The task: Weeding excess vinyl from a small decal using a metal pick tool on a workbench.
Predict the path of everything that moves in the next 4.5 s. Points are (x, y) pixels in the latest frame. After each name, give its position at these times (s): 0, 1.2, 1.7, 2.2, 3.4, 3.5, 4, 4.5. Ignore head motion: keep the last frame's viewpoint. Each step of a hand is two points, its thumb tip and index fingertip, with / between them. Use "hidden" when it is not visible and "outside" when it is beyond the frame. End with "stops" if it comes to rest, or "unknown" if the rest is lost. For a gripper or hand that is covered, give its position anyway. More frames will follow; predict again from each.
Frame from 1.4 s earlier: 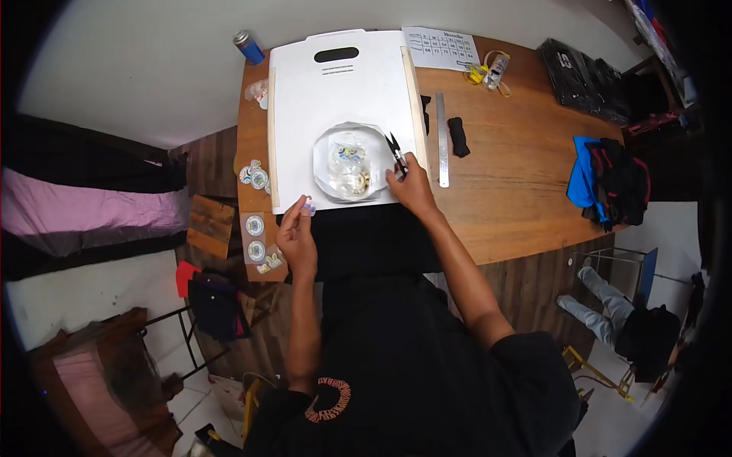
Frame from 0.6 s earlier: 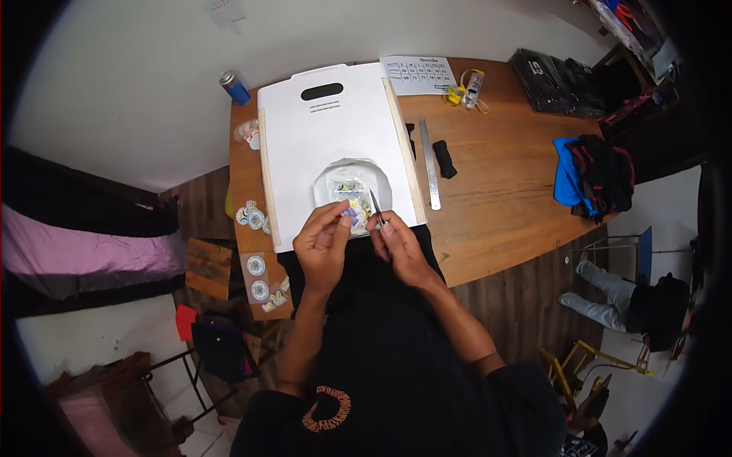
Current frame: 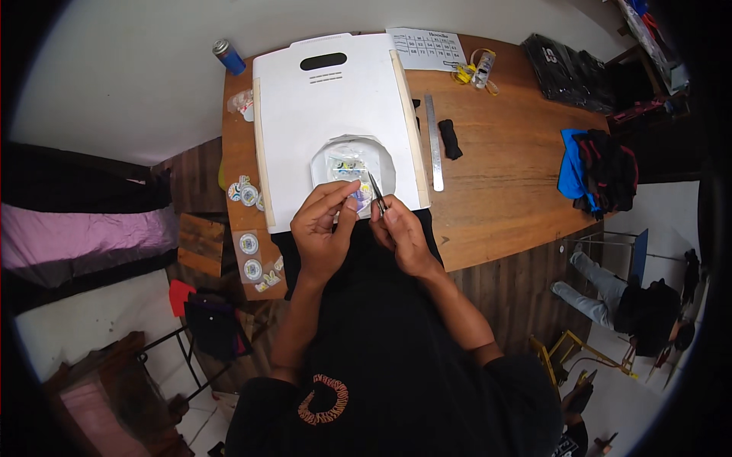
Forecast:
black thread snips: (379, 195) (398, 194) (396, 196) hidden (399, 204) (401, 204) (409, 199) (409, 202)
small purple and white decal: (358, 197) (380, 197) (378, 191) (378, 189) (384, 201) (385, 201) (384, 201) (385, 208)
left hand: (349, 195)/(352, 176) (369, 197)/(373, 177) (368, 190)/(372, 173) (369, 190)/(371, 174) (375, 203)/(378, 187) stops
right hand: (386, 205)/(369, 217) (406, 203)/(388, 215) (406, 204)/(387, 217) unknown

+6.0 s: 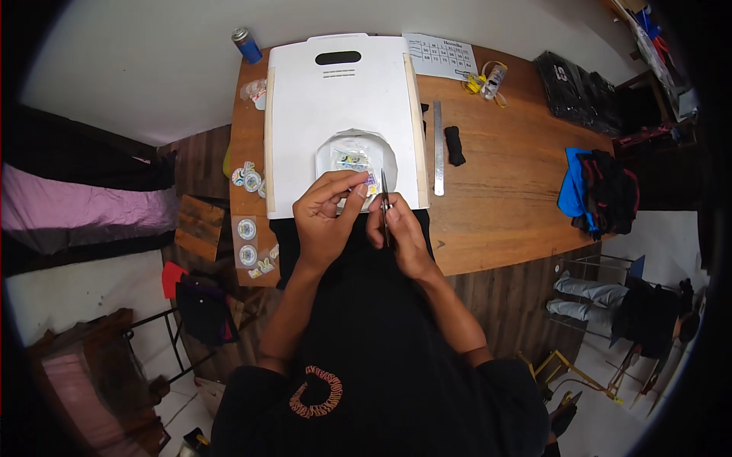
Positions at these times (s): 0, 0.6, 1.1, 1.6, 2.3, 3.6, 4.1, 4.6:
small purple and white decal: (371, 179) (369, 186) (370, 185) (372, 186) (374, 193) stops
left hand: (357, 186)/(360, 169) (361, 191)/(362, 172) (363, 188)/(364, 169) (365, 190)/(366, 170) (370, 196)/(369, 176) stops
right hand: (391, 203)/(368, 205) (391, 210)/(370, 219) (391, 210)/(371, 221) unknown

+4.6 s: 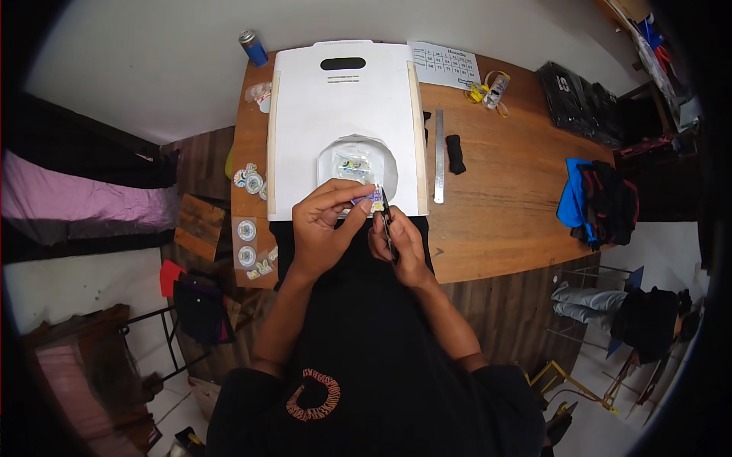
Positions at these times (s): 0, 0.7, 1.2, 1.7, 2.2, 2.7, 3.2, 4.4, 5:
black thread snips: (387, 214) (388, 215) (389, 217) (389, 219) (390, 219) (389, 218) hidden (394, 203) (413, 197)
left hand: (363, 198)/(366, 179) (362, 202)/(367, 183) (365, 203)/(370, 184) (365, 204)/(370, 185) (368, 206)/(371, 185) (368, 207)/(372, 186) (370, 205)/(374, 184) (363, 200)/(367, 186) (362, 204)/(362, 194)

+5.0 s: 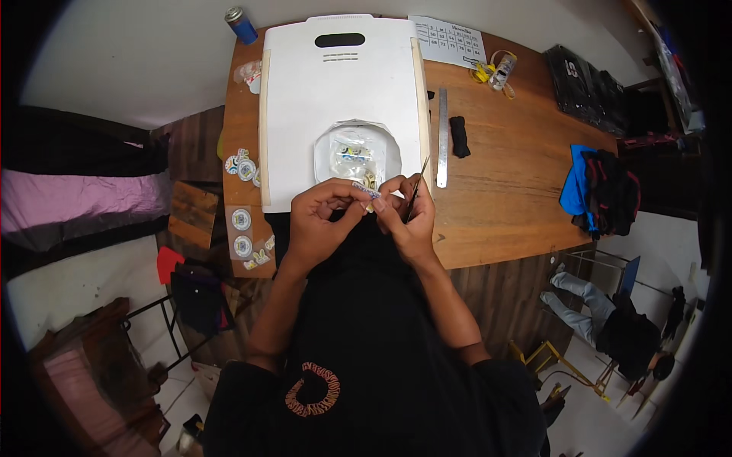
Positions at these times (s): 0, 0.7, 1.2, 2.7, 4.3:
black thread snips: (414, 192) (411, 208) (408, 227) hidden (400, 222)
small purple and white decal: (367, 192) (371, 200) (373, 206) (383, 211) (385, 208)
left hand: (360, 200)/(359, 189) (358, 201)/(361, 181) (364, 205)/(368, 181) (375, 210)/(379, 187) (376, 209)/(380, 185)
right hand: (374, 194)/(399, 193) (385, 212)/(391, 212) (406, 234)/(380, 225) unknown

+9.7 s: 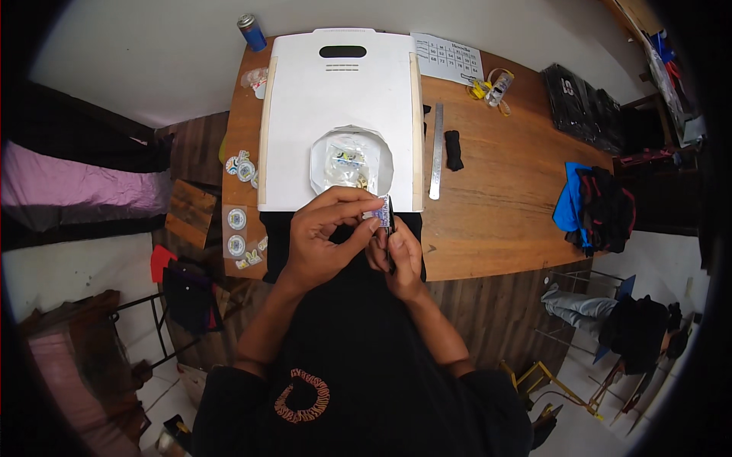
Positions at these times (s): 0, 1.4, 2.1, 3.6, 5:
black thread snips: (390, 227) (389, 190) (408, 193) (394, 203) (394, 197)
small purple and white decal: (380, 214) (357, 186) (369, 190) (378, 195) (369, 193)
left hand: (369, 220)/(376, 196) (348, 191)/(354, 173) (353, 185)/(360, 173) (364, 194)/(373, 175) (355, 187)/(367, 173)
right hand: (392, 231)/(378, 243) (389, 188)/(368, 190) (368, 186)/(372, 186) (398, 213)/(376, 220) (395, 201)/(373, 208)

